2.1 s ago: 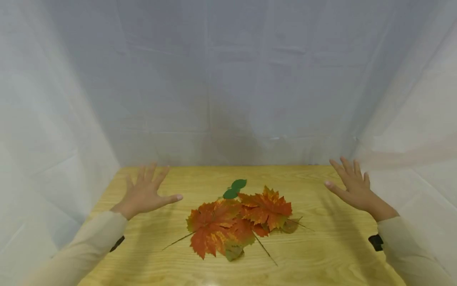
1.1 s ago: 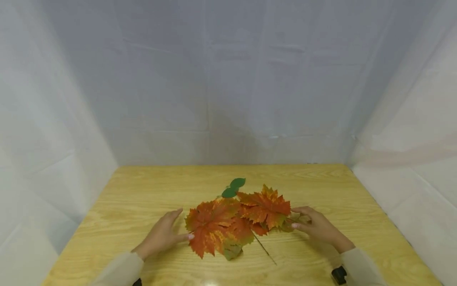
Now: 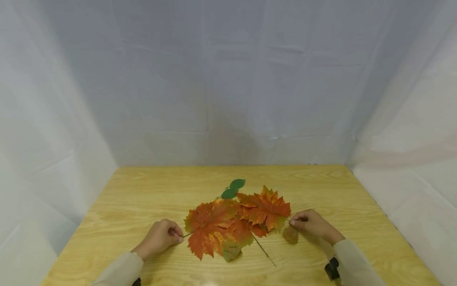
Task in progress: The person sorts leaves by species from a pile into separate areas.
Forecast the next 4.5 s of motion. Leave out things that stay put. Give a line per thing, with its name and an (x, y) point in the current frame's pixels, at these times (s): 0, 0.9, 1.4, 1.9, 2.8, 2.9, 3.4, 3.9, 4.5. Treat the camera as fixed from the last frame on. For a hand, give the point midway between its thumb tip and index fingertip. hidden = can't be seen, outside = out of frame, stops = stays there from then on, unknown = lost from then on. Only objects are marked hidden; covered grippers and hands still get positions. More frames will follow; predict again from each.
large orange maple leaf: (211, 227) (183, 203) (132, 197) (119, 208) stops
large orange maple leaf: (266, 209) (266, 208) (266, 208) (266, 208) (266, 208) (266, 208) (269, 206) (259, 185) (189, 176)
left hand: (179, 235) (154, 222) (116, 219) (105, 231) stops
right hand: (281, 220) (282, 221) (282, 221) (282, 221) (282, 220) (282, 220) (285, 217) (273, 204) (196, 201)

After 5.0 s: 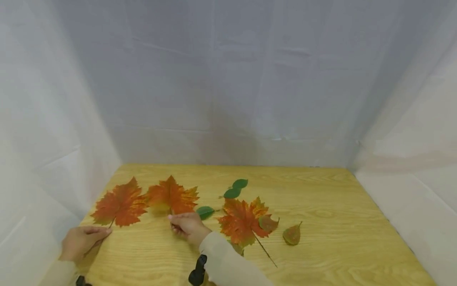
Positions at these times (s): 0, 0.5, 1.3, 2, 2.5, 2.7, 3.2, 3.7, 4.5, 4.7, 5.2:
small green-brown leaf: (292, 234) (292, 234) (292, 234) (292, 234) (292, 234) (292, 234) (292, 234) (292, 234) (291, 235) (291, 236) (296, 213)
right hand: (164, 216) (161, 223) (164, 225) (164, 225) (163, 227) (164, 225) (193, 200) (269, 196) (287, 221) (287, 222) (298, 205)

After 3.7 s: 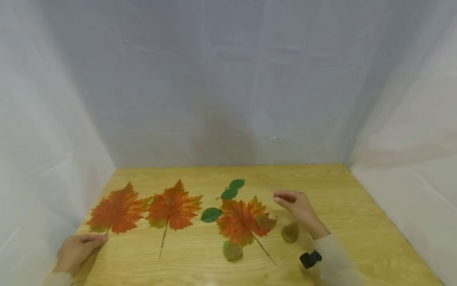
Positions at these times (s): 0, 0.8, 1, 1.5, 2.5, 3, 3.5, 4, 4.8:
small green-brown leaf: (290, 233) (289, 233) (289, 233) (294, 210) (303, 190) stops
left hand: (106, 235) (106, 235) (106, 235) (106, 235) (106, 236) (106, 236) (109, 224) (182, 200) (222, 207)
right hand: (266, 195) (286, 219) (286, 220) (296, 203) (301, 194) stops

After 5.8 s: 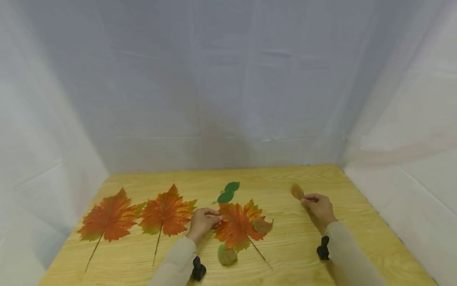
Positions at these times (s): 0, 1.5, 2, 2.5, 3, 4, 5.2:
small reddish-green leaf: (261, 226) (260, 223) (270, 204) (305, 180) (310, 185) (308, 189) (309, 191)
right hand: (294, 196) (261, 222) (271, 207) (301, 186) (305, 190) (305, 194) (308, 186)

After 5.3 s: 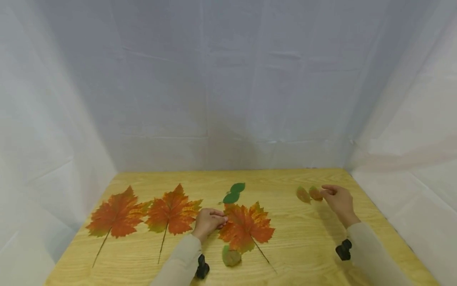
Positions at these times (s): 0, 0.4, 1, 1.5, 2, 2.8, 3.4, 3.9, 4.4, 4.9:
small yellow-green leaf: (231, 255) (231, 255) (231, 255) (229, 257) (228, 259) (260, 215) (319, 184) (332, 183) (328, 191) (328, 191)
right hand: (311, 187) (271, 208) (231, 260) (230, 260) (230, 260) (263, 217) (318, 187) (328, 188) (324, 194) (324, 196)

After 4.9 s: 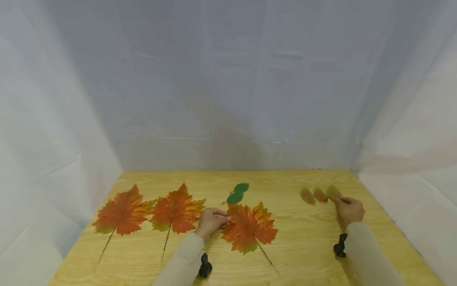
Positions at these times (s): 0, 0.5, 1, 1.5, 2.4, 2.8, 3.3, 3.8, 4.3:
left hand: (224, 215) (224, 215) (224, 214) (216, 207) (153, 215) stops
right hand: (329, 197) (330, 198) (329, 198) (330, 199) (329, 199) (330, 199) (331, 199) (314, 180) (220, 197)

